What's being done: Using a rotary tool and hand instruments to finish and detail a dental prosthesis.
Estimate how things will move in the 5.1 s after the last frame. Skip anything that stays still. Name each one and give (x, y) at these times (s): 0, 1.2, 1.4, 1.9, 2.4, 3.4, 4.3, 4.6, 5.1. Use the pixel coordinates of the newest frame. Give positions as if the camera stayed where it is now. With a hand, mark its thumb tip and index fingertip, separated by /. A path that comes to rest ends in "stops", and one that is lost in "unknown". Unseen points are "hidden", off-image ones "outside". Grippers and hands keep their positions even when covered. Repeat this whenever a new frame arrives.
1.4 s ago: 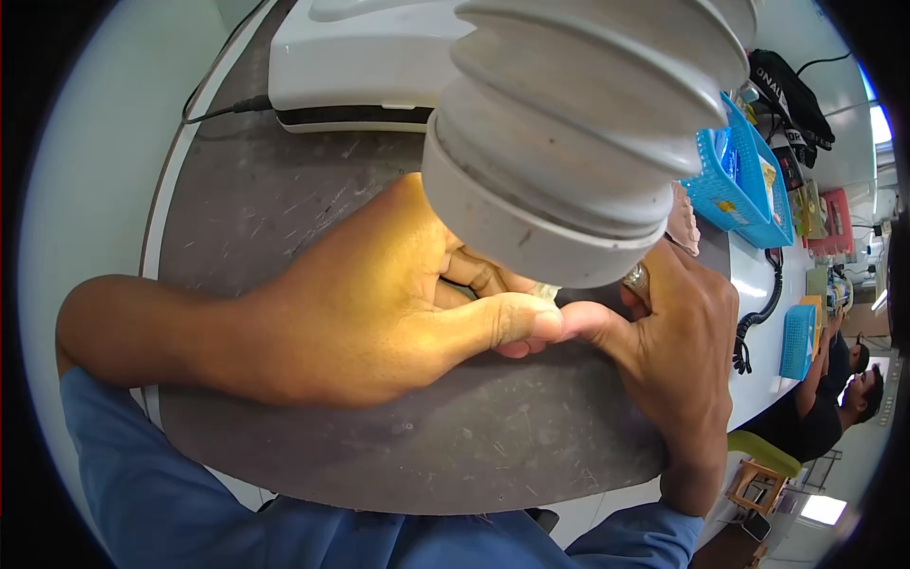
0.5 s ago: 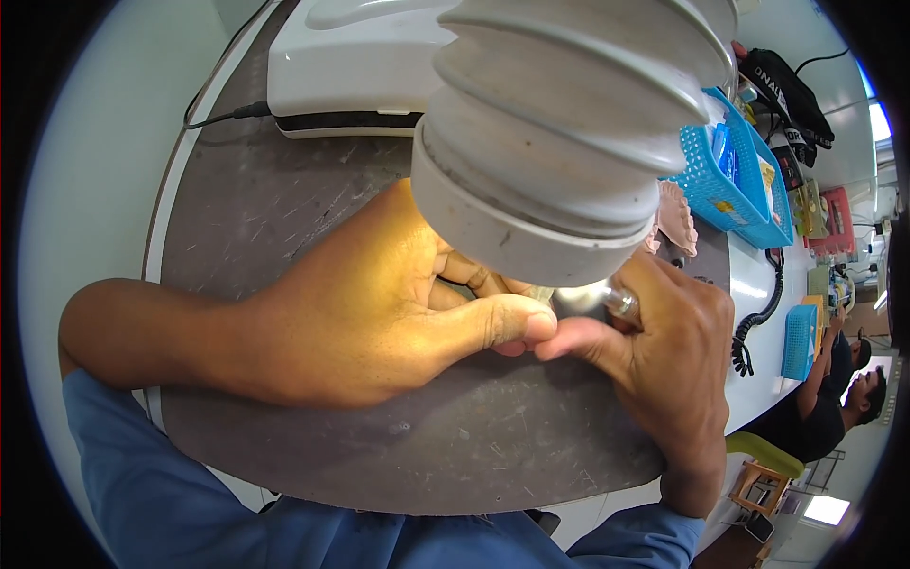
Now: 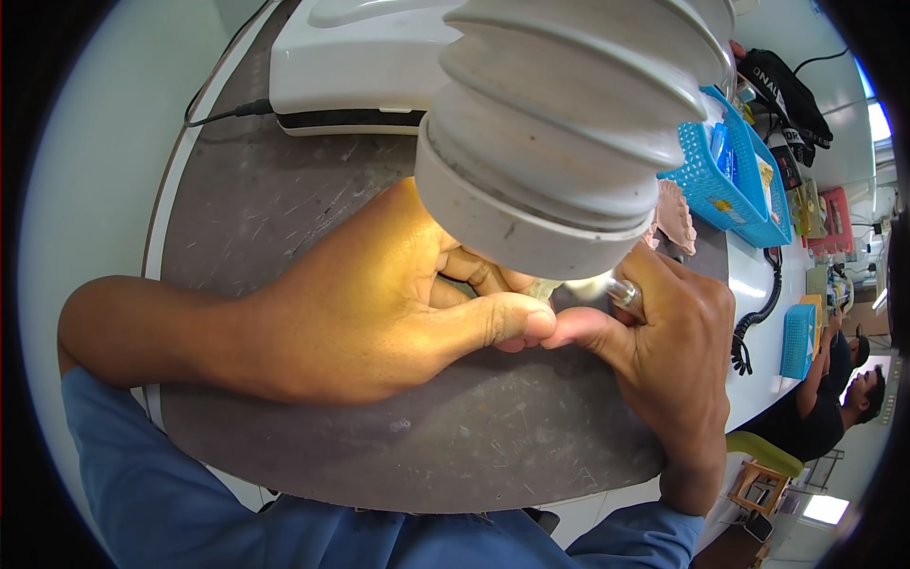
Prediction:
rotary handpiece with white polishing wheel: (623, 293) (627, 293) (633, 295) (623, 292) (634, 284) (613, 311) (621, 297) (622, 295) (639, 292)
left hand: (544, 325)/(565, 254) (542, 324)/(564, 255) (538, 322)/(553, 259) (541, 328)/(559, 253) (540, 333)/(553, 297) (547, 313)/(555, 293) (540, 326)/(547, 302) (536, 318)/(553, 271) (543, 286)/(565, 218)
right hand: (537, 335)/(608, 268) (533, 351)/(612, 270) (543, 348)/(617, 272) (534, 352)/(607, 265) (546, 333)/(617, 269) (527, 362)/(610, 299) (535, 349)/(608, 266) (533, 348)/(611, 280) (549, 355)/(624, 271)

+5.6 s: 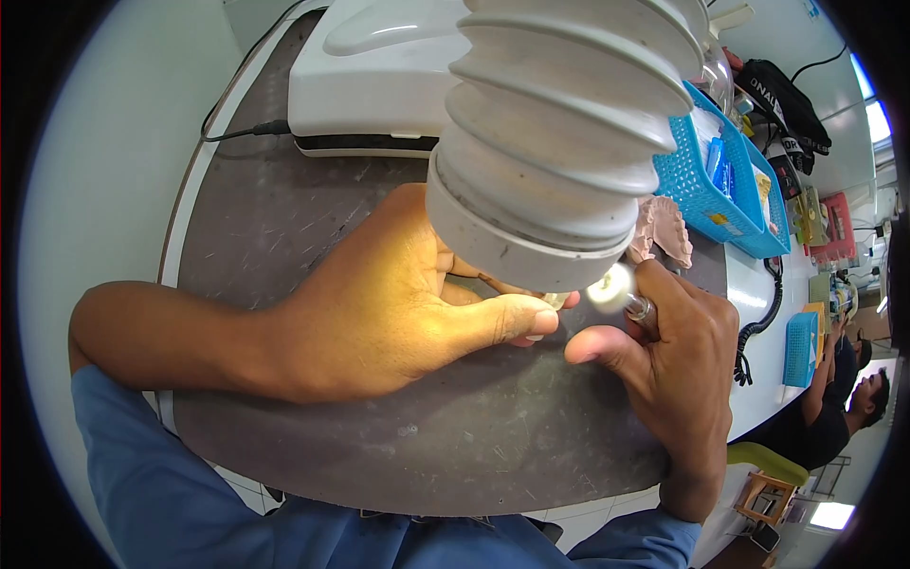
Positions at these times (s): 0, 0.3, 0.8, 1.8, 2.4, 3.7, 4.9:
small translucent dental prosthesis: (555, 300) (564, 299) (555, 311) (537, 333) (544, 308) (568, 300) (586, 303)
rotary handpiece with white polishing wheel: (640, 309) (637, 312) (623, 322) (608, 326) (607, 329) (630, 297) (615, 294)
left hand: (555, 320)/(567, 271) (561, 327)/(568, 272) (548, 339)/(562, 284) (544, 316)/(567, 275) (551, 325)/(562, 255) (569, 319)/(571, 243) (575, 319)/(582, 249)
right hand: (551, 364)/(630, 296) (547, 366)/(624, 297) (535, 372)/(621, 312) (524, 381)/(614, 325) (521, 383)/(613, 331) (531, 361)/(613, 282) (530, 354)/(601, 283)

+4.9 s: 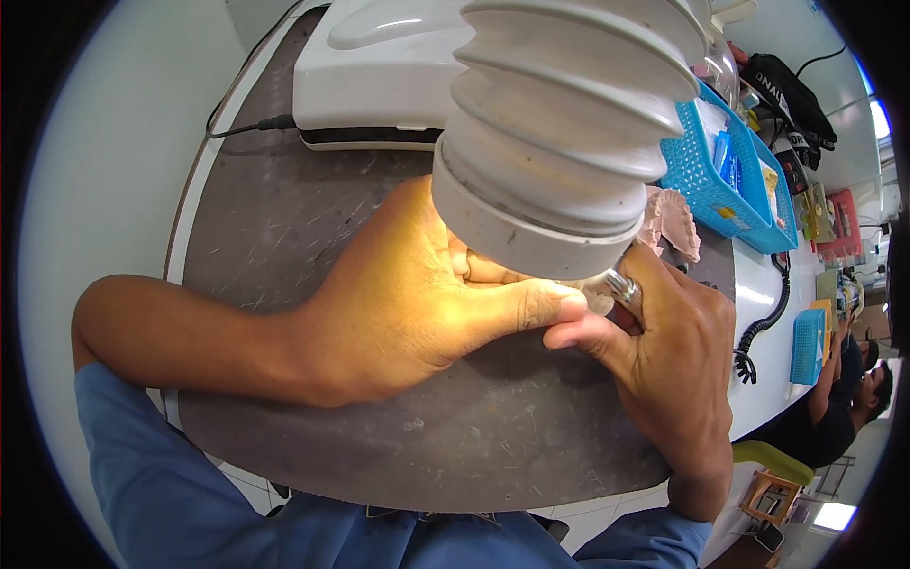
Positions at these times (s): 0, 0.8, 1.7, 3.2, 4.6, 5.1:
small translucent dental prosthesis: (593, 296) (589, 291) (589, 289) (582, 301) (579, 278) (585, 301)
rotary handpiece with white polishing wheel: (623, 287) (635, 283) (636, 285) (646, 300) (631, 305) (655, 307)
left hand: (583, 311)/(588, 242) (574, 297)/(579, 231) (568, 286)/(581, 220) (571, 261)/(574, 226) (567, 297)/(566, 233) (562, 274)/(557, 213)
right hand: (537, 349)/(609, 277) (543, 338)/(623, 268) (549, 335)/(632, 282) (559, 340)/(638, 304) (550, 347)/(645, 313) (560, 361)/(653, 312)

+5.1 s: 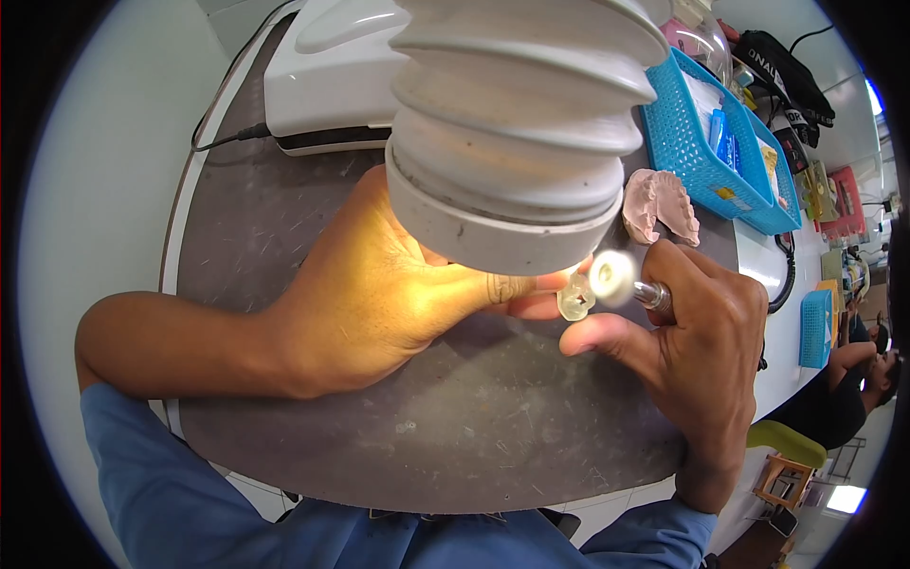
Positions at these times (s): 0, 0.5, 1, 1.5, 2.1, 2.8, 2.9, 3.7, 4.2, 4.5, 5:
small translucent dental prosthesis: (576, 293) (573, 275) (569, 273) (563, 302) (560, 312) (559, 312) (559, 312) (563, 296) (556, 302) (562, 293) (562, 292)
rotary handpiece with white polishing wheel: (653, 296) (634, 307) (635, 302) (646, 309) (641, 311) (634, 314) (634, 315) (644, 298) (629, 303) (644, 298) (641, 295)
left hand: (547, 265)/(543, 202) (567, 292)/(563, 215) (551, 293)/(555, 218) (569, 272)/(564, 216) (561, 272)/(569, 226) (568, 273)/(566, 251) (568, 274)/(566, 251) (559, 261)/(574, 221) (567, 272)/(581, 229) (564, 266)/(570, 209) (559, 271)/(569, 216)

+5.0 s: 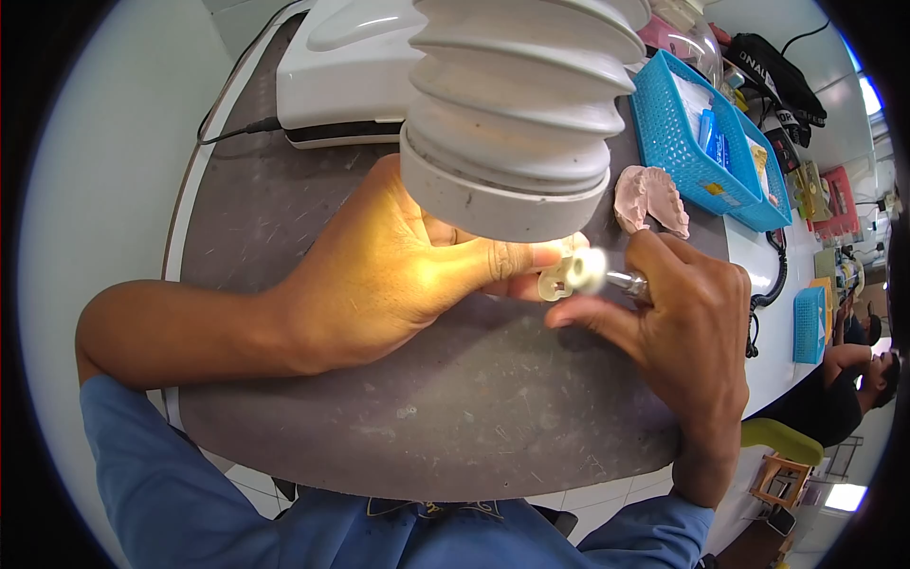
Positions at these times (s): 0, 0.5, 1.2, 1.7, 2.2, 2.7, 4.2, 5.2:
rotary handpiece with white polishing wheel: (633, 284) (634, 283) (635, 275) (627, 275) (625, 292) (613, 294) (638, 275) (631, 293)
left hand: (554, 255)/(563, 208) (549, 246)/(561, 209) (561, 248)/(569, 227) (560, 243)/(563, 222) (553, 242)/(561, 218) (552, 239)/(563, 204) (570, 271)/(587, 226) (555, 261)/(576, 223)
right hand: (552, 329)/(640, 284) (546, 336)/(638, 287) (539, 331)/(621, 271) (536, 335)/(629, 280) (535, 343)/(632, 288) (536, 328)/(623, 292) (534, 348)/(641, 284) (542, 346)/(633, 280)

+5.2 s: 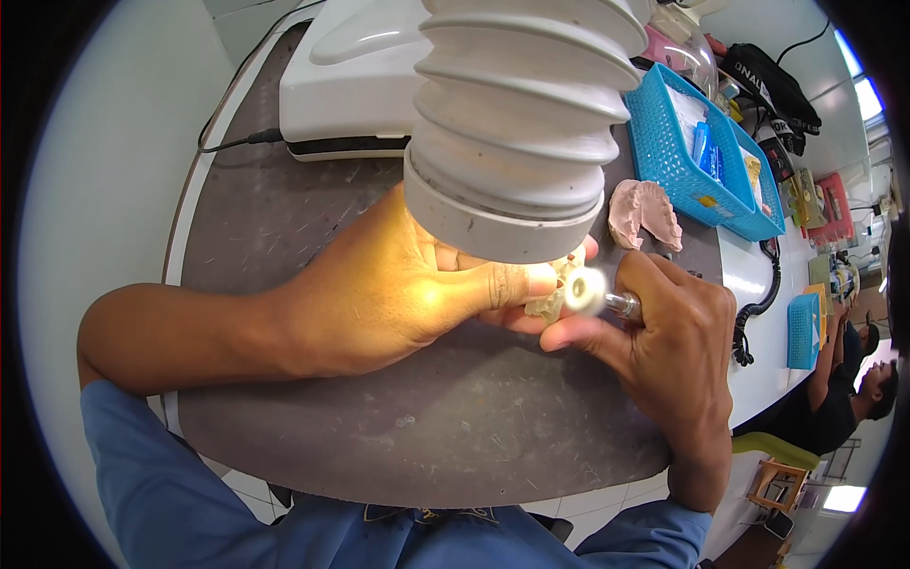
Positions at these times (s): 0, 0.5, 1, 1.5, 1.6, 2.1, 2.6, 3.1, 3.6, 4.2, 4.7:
small translucent dental prosthesis: (553, 289) (551, 288) (559, 295) (574, 283) (566, 285) (547, 285) (546, 283) (542, 277) (546, 268) (485, 265) (524, 249)
rotary handpiece with white polishing wheel: (624, 306) (628, 292) (632, 286) (643, 281) (634, 295) (609, 309) (618, 297) (670, 289) (737, 294) (714, 285) (748, 364)
left hand: (549, 277)/(570, 238) (547, 277)/(571, 241) (558, 293)/(580, 256) (557, 307)/(563, 266) (560, 307)/(567, 275) (545, 265)/(551, 233) (539, 260)/(545, 237) (539, 252)/(557, 202) (548, 303)/(551, 253) (515, 301)/(501, 272) (562, 295)/(544, 275)
right hand: (536, 357)/(626, 292) (538, 347)/(631, 290) (534, 354)/(629, 290) (537, 351)/(637, 289) (536, 357)/(635, 298) (527, 356)/(616, 303) (533, 343)/(623, 308) (575, 327)/(656, 298) (727, 303)/(741, 283) (706, 279)/(712, 262) (658, 237)/(677, 223)

